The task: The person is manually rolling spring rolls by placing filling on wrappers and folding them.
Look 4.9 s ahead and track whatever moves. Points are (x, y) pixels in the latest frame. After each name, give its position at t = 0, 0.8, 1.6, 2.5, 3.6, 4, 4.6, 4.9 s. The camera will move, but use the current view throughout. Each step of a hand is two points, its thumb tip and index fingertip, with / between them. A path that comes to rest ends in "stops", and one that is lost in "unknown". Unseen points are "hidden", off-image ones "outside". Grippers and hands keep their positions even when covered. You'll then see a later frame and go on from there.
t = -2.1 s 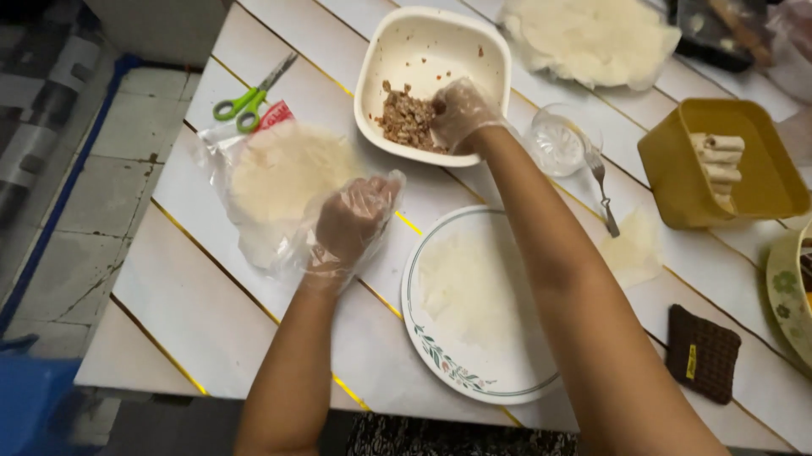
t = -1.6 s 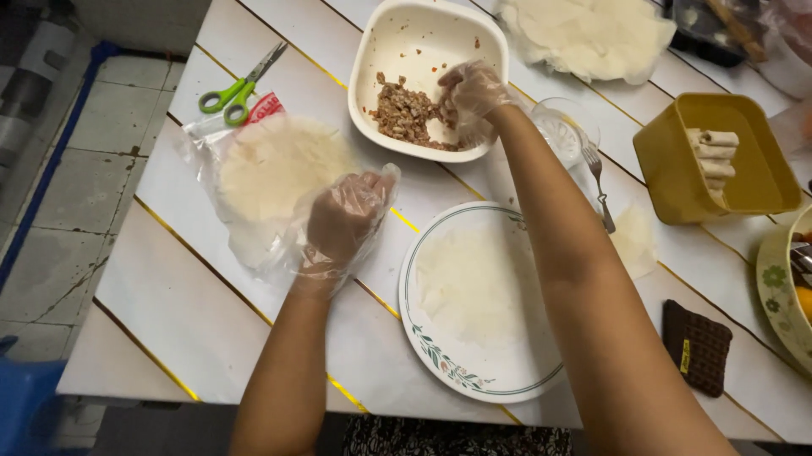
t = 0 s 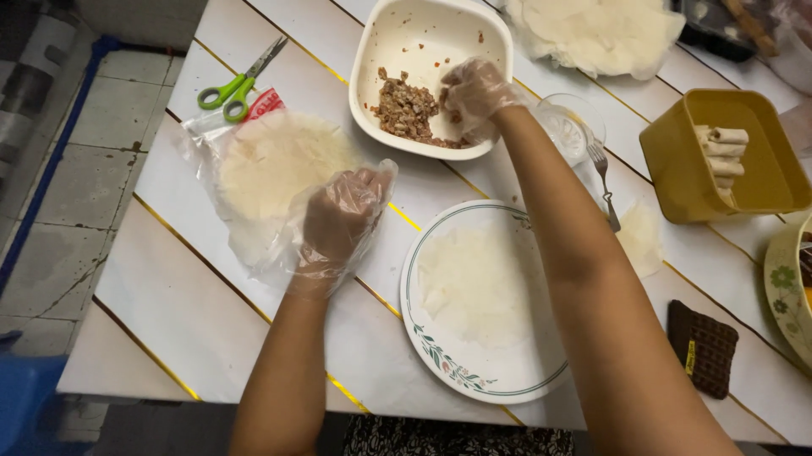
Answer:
left hand: (385, 172)/(372, 194) (378, 173)/(389, 170) (384, 170)/(379, 188) (382, 168)/(380, 177) (368, 171)/(379, 163) (366, 185)/(383, 161) (368, 176)/(382, 161) (381, 185)/(371, 189)
right hand: (450, 98)/(441, 87) (481, 129)/(478, 111) (471, 81)/(460, 89) (443, 99)/(444, 89) (439, 91)/(442, 89) (449, 90)/(440, 86) (449, 107)/(438, 116) (435, 106)/(429, 113)

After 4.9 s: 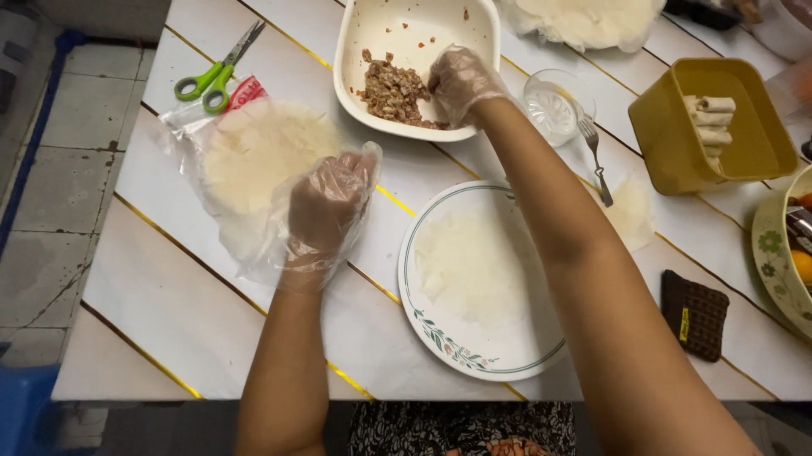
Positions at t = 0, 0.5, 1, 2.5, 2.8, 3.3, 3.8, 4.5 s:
thin round spring roll wrapper: (477, 265) (477, 265) (477, 265) (478, 268) (493, 248) (488, 236) stops
small portion of minced meat filling: hidden (524, 191) (530, 352) (534, 325) (534, 325) (527, 277) (524, 275) (520, 272)
left hand: (371, 172)/(362, 176) (375, 171)/(366, 184) (442, 222)/(443, 198) (442, 221)/(429, 184) (455, 214)/(452, 189) (467, 248)/(500, 241) (499, 277)/(500, 269) (469, 269)/(472, 264)
right hand: (422, 86)/(416, 95) (515, 167)/(509, 164) (504, 301)/(481, 276) (510, 244)/(503, 216) (542, 204)/(541, 185) (540, 214)/(535, 207) (498, 208)/(505, 207) (507, 280)/(503, 257)

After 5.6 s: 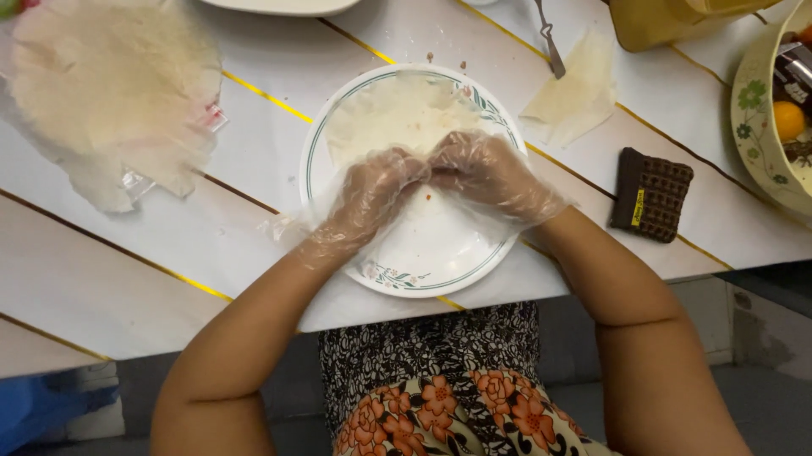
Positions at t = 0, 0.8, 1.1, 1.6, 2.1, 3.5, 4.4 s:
small portion of minced meat filling: (428, 174) (417, 181) (422, 182) (432, 176) (427, 180) (432, 186) (413, 199)
left hand: (420, 186)/(429, 174) (415, 173)/(411, 152) (424, 182)/(417, 164) (425, 190)/(426, 180) (425, 192)/(423, 177) (410, 195)/(411, 179) (427, 197)/(424, 174)
right hand: (426, 186)/(419, 172) (440, 177)/(430, 146) (425, 190)/(419, 170) (438, 182)/(430, 169) (435, 187)/(425, 163) (434, 185)/(424, 171) (427, 199)/(417, 168)

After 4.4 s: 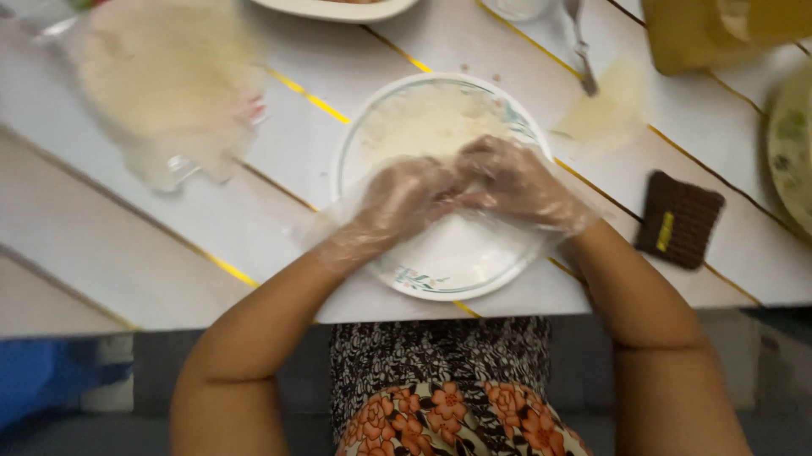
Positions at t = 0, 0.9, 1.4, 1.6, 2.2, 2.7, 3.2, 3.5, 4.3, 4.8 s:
small portion of minced meat filling: (450, 198) (455, 187) (458, 180) stops
left hand: (457, 201)/(456, 178) (457, 198)/(458, 177) (454, 195)/(454, 184) (449, 187)/(448, 180) (442, 194)/(445, 182) (445, 188)/(449, 186) (455, 187)/(448, 171) (452, 188)/(452, 180) (445, 184)/(444, 174) (457, 187)/(454, 172)
right hand: (458, 202)/(451, 172) (464, 193)/(459, 180) (465, 185)/(457, 169) (468, 187)/(461, 167) (473, 180)/(463, 168) (470, 178)/(464, 168) (480, 176)/(473, 167) (476, 175)/(469, 167) (473, 183)/(466, 169) (463, 180)/(459, 167)

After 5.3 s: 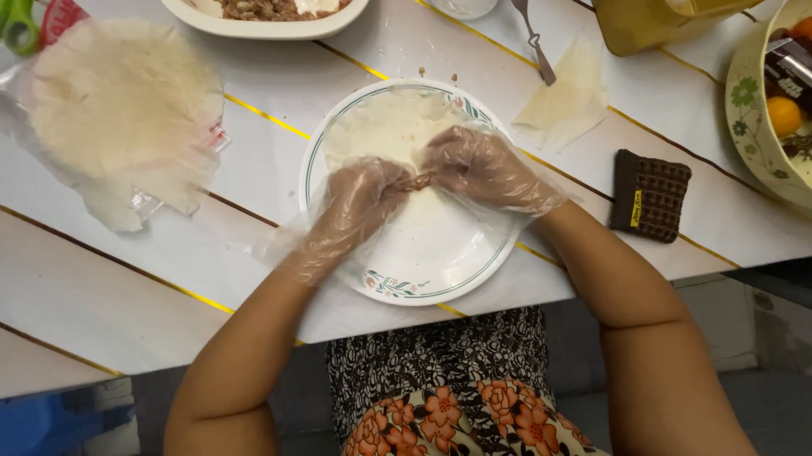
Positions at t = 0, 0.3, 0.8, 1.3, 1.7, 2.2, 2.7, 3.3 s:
left hand: (405, 196)/(409, 179) (411, 197)/(410, 184) (415, 195)/(413, 184) (414, 193)/(420, 175) (397, 200)/(396, 183) (283, 110)/(261, 95) (309, 117)/(307, 109) (379, 185)/(370, 190)
right hand: (428, 181)/(419, 164) (426, 184)/(418, 172) (431, 182)/(424, 172) (430, 185)/(423, 169) (430, 188)/(419, 174) (373, 190)/(364, 163) (353, 184)/(339, 182) (416, 153)/(402, 126)

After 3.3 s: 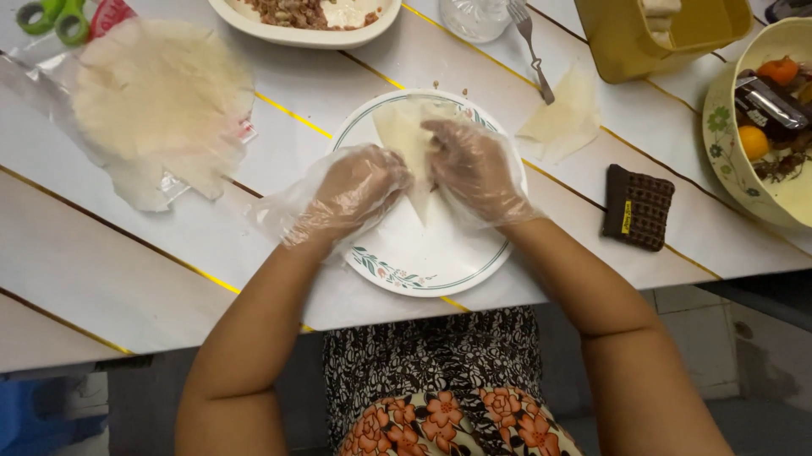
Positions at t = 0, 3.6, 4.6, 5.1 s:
left hand: (400, 176)/(392, 181) (355, 149)/(360, 147) (364, 161)/(366, 158) (379, 167)/(381, 168)
right hand: (433, 152)/(422, 126) (472, 110)/(467, 95) (442, 139)/(417, 99) (415, 122)/(399, 105)

